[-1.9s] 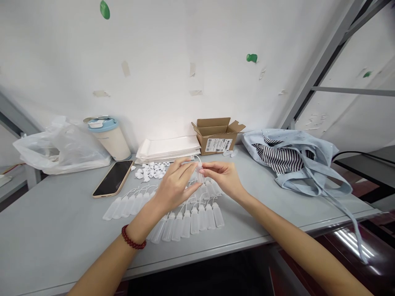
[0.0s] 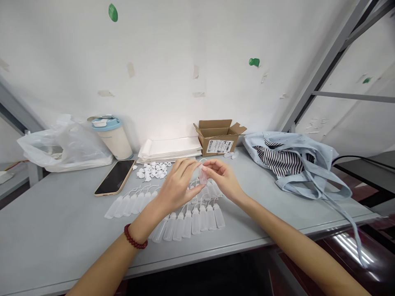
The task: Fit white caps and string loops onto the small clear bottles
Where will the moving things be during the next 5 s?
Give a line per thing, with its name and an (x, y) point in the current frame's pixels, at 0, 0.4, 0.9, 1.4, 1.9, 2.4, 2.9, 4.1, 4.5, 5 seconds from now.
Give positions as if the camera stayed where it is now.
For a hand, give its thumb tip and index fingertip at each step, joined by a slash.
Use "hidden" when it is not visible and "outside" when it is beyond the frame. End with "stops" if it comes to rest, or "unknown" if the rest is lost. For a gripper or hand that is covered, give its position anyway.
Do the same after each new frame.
small clear bottle with tethered cap: (203, 176) (204, 175) (205, 174) (205, 174) (206, 177) (232, 216) (227, 218) (226, 214) stops
left hand: (203, 182)/(205, 164) (204, 182)/(207, 163) (203, 181)/(204, 163) (206, 183)/(209, 166) (205, 185)/(209, 170) (232, 223)/(227, 210) (230, 224)/(222, 214) (174, 175)/(184, 173) (174, 175)/(183, 174) (177, 166)/(182, 165)
right hand: (203, 169)/(203, 168) (206, 167)/(201, 166) (206, 167)/(202, 165) (204, 169)/(202, 167) (213, 158)/(205, 164) (238, 139)/(230, 148) (231, 144)/(229, 150) (233, 160)/(225, 154) (239, 160)/(229, 154) (240, 161)/(228, 157)

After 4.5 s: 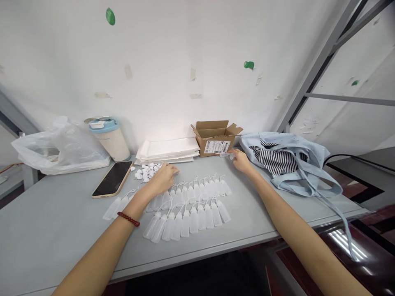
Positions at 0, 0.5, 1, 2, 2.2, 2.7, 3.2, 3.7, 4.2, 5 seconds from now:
small clear bottle: (227, 155) (228, 156) (227, 157) (199, 176) (198, 177) (198, 176) (199, 176) (200, 177) (209, 185) (232, 212)
white nozzle cap with string loop: hidden (168, 167) (175, 166) (191, 173) (193, 174) (195, 171) (197, 168) (200, 168) (208, 175) hidden
left hand: (172, 176)/(181, 175) (175, 166)/(180, 166) (183, 165)/(180, 164) (193, 173)/(191, 173) (195, 174)/(194, 174) (195, 175)/(202, 172) (194, 174)/(201, 170) (202, 185)/(204, 169) (211, 195)/(213, 179) (233, 214)/(230, 210)
right hand: (236, 160)/(226, 154) (237, 161)/(226, 157) (231, 160)/(226, 157) (198, 180)/(195, 172) (198, 180)/(195, 173) (197, 177)/(194, 172) (201, 171)/(194, 169) (203, 171)/(194, 170) (213, 159)/(209, 160) (219, 160)/(216, 160)

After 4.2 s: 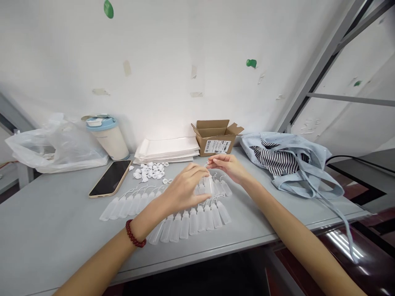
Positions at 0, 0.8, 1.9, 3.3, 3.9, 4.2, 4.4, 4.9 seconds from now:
small clear bottle: (209, 186) (232, 213) stops
small clear bottle: hidden (222, 160) (219, 154) (202, 165) (196, 171) (194, 174) (195, 175) (197, 177)
white nozzle cap with string loop: (208, 175) hidden (226, 201) stops
white nozzle cap with string loop: hidden hidden (168, 178) (186, 167) (188, 167) (191, 169) (193, 171) (194, 171)
left hand: (211, 195)/(213, 180) (233, 215)/(230, 211) (170, 177)/(171, 181) (190, 167)/(189, 168) (190, 168)/(190, 168) (191, 168)/(192, 168) (193, 168)/(195, 168) (194, 171)/(195, 174)
right hand: (213, 159)/(209, 160) (219, 160)/(215, 160) (225, 161)/(217, 155) (204, 164)/(204, 161) (199, 173)/(200, 170) (193, 181)/(195, 173) (194, 179)/(194, 172) (196, 174)/(192, 170)

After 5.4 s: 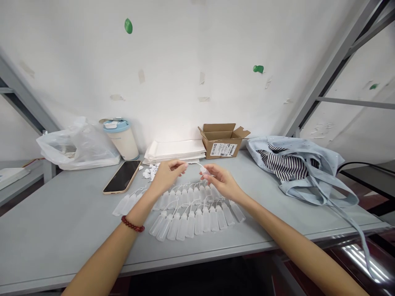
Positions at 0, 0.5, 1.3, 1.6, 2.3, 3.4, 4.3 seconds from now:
small white cap: hidden (172, 180) (194, 180) (195, 173) (198, 176) (199, 178) (198, 173)
left hand: (189, 165)/(188, 169) (171, 180)/(175, 177) (198, 181)/(199, 182) (198, 174)/(200, 176) (200, 175)/(200, 182) (202, 181)/(203, 187) (199, 170)/(197, 182)
right hand: (204, 175)/(201, 171) (210, 168)/(205, 165) (205, 173)/(199, 170) (204, 176)/(195, 173) (204, 177)/(198, 171) (204, 177)/(201, 174) (206, 174)/(203, 171)

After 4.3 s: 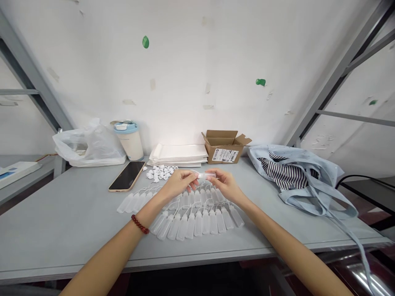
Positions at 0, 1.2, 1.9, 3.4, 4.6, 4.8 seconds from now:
small clear bottle: (208, 177) (208, 179) (207, 180) (223, 168) (227, 166) (227, 166)
small white cap: (200, 176) (202, 178) (202, 180) (218, 168) (221, 165) (221, 165)
left hand: (201, 173)/(199, 184) (202, 179)/(201, 188) (203, 180)/(198, 192) (170, 179)/(175, 180) (171, 180)/(175, 182) unknown
right hand: (207, 177)/(205, 174) (209, 175)/(207, 179) (209, 174)/(210, 181) (223, 167)/(225, 166) (232, 181)/(237, 187) (233, 190)/(240, 193)

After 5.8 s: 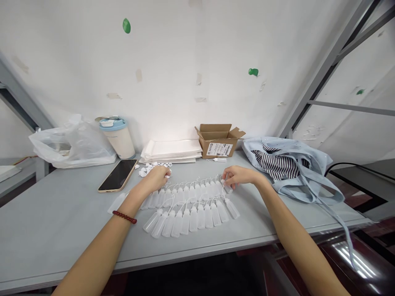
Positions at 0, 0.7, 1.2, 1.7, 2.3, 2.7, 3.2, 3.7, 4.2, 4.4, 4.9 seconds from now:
small clear bottle with tethered cap: (226, 187) (226, 179) (211, 170) (203, 180) stops
small white cap: (169, 174) (170, 173) (185, 168) (194, 172) (195, 175) (196, 178) (198, 178) stops
left hand: (165, 178)/(168, 180) (168, 175)/(171, 174) (188, 168)/(187, 165) (197, 174)/(196, 171) (197, 176)/(196, 174) (199, 178)/(198, 178) (201, 180)/(201, 178) (204, 180)/(201, 183) (202, 181)/(202, 184) (201, 178)/(197, 187) (201, 184)/(199, 187)
right hand: (226, 184)/(224, 182) (225, 179)/(223, 178) (211, 169)/(208, 165) (204, 178)/(197, 177) (203, 175)/(197, 171) (200, 176)/(198, 177) (200, 176)/(203, 183) (201, 176)/(207, 186) (201, 175)/(207, 185) stops

